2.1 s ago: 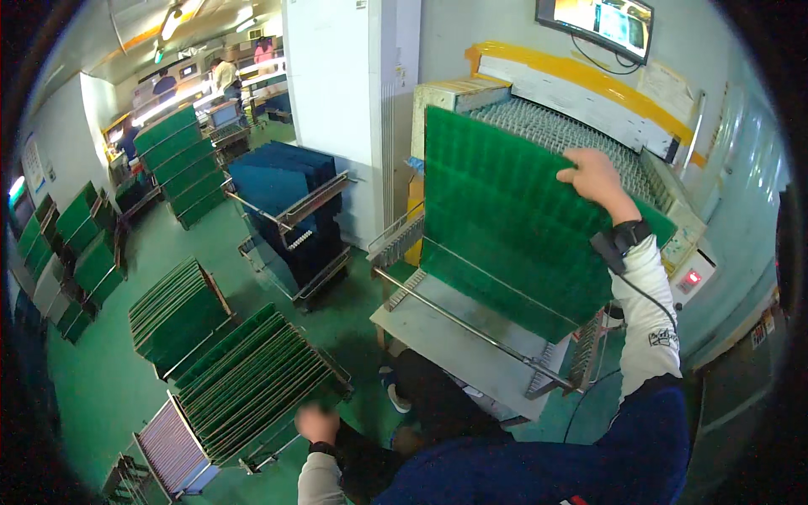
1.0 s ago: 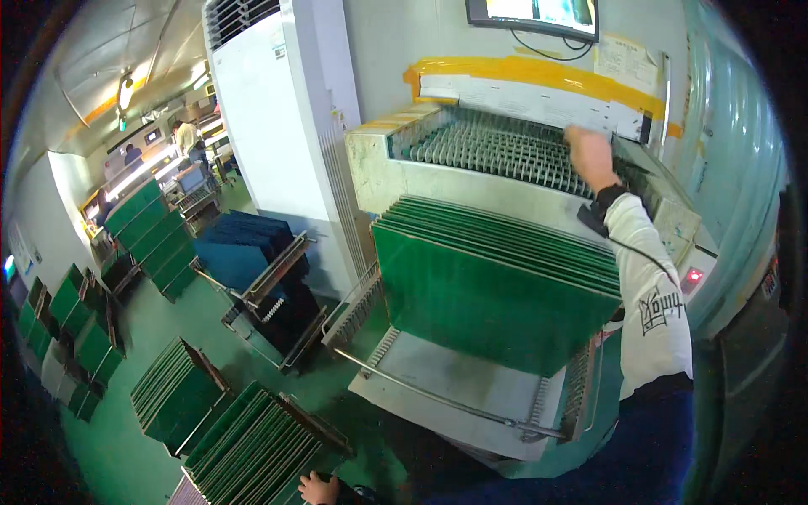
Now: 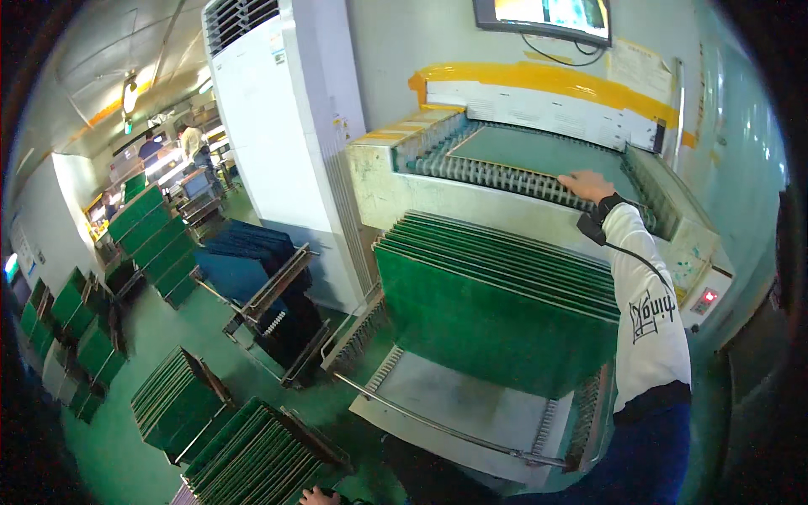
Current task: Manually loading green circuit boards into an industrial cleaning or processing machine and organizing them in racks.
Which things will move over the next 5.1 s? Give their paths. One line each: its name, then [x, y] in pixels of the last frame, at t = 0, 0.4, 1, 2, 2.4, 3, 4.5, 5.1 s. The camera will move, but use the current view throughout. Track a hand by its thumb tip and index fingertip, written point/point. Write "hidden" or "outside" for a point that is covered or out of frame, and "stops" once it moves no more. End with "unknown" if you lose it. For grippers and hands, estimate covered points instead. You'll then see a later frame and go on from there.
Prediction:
right hand: [560, 180]/[570, 178] [572, 186]/[585, 187] [521, 270]/[519, 247] [511, 295]/[519, 278] [517, 294]/[524, 272] [514, 292]/[525, 278] [516, 289]/[523, 265] [516, 290]/[524, 266]

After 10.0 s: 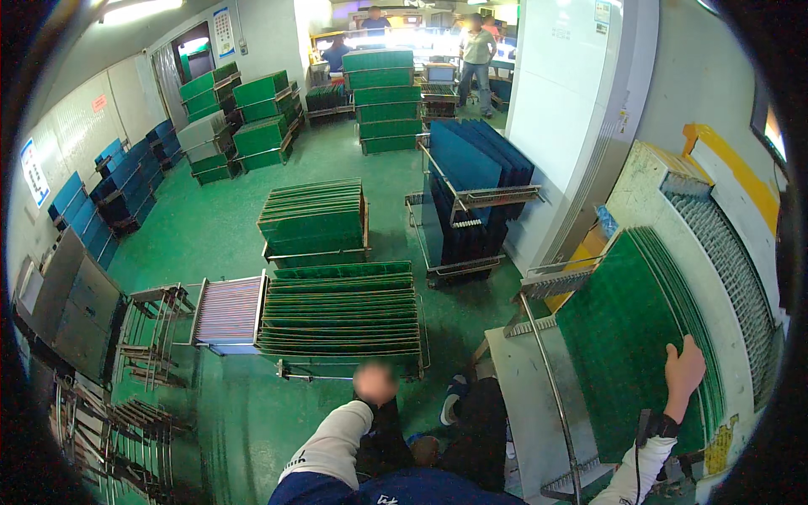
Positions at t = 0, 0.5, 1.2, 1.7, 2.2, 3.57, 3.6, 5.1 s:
green circuit board: [619, 343] [619, 343] [619, 343] [619, 343] [619, 343] [619, 343] [619, 343] [753, 215]

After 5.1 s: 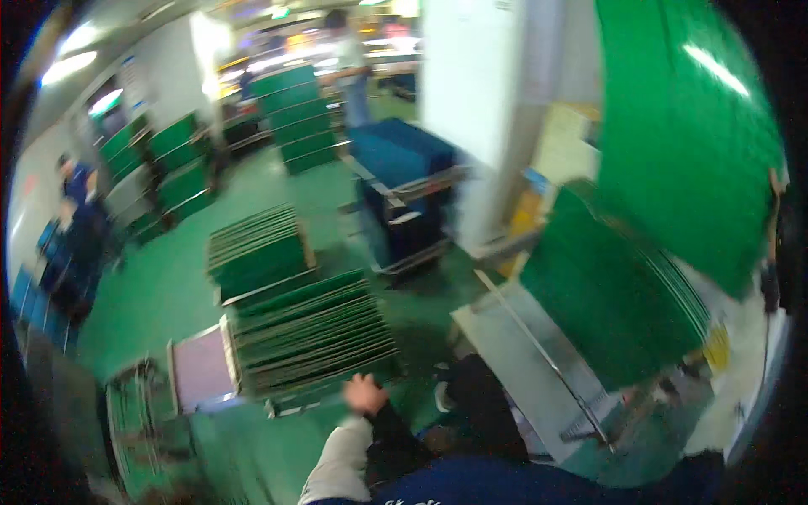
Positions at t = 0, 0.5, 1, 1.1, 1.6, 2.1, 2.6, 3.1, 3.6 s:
green circuit board: [682, 139] [756, 164] [677, 145] [676, 149] [679, 182] [679, 182] [683, 183] stops
right hand: [769, 173]/[764, 173] [770, 188]/[770, 187] [703, 172]/[700, 163] [700, 178]/[696, 167] [691, 215]/[692, 212] [681, 208]/[685, 210] [682, 206]/[686, 210] [670, 221]/[672, 211] [635, 287]/[644, 257]

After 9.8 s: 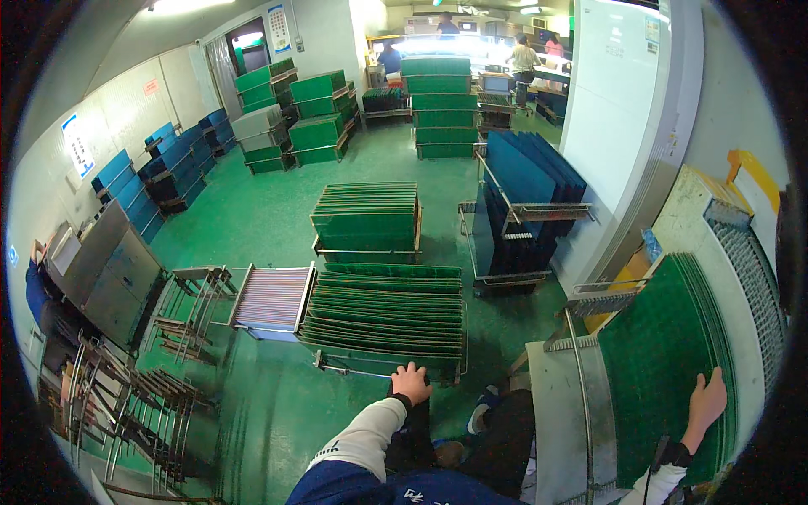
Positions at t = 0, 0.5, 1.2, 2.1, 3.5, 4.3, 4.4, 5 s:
green circuit board: [659, 369] [659, 369] [657, 368] hidden [765, 299] [770, 303] stops

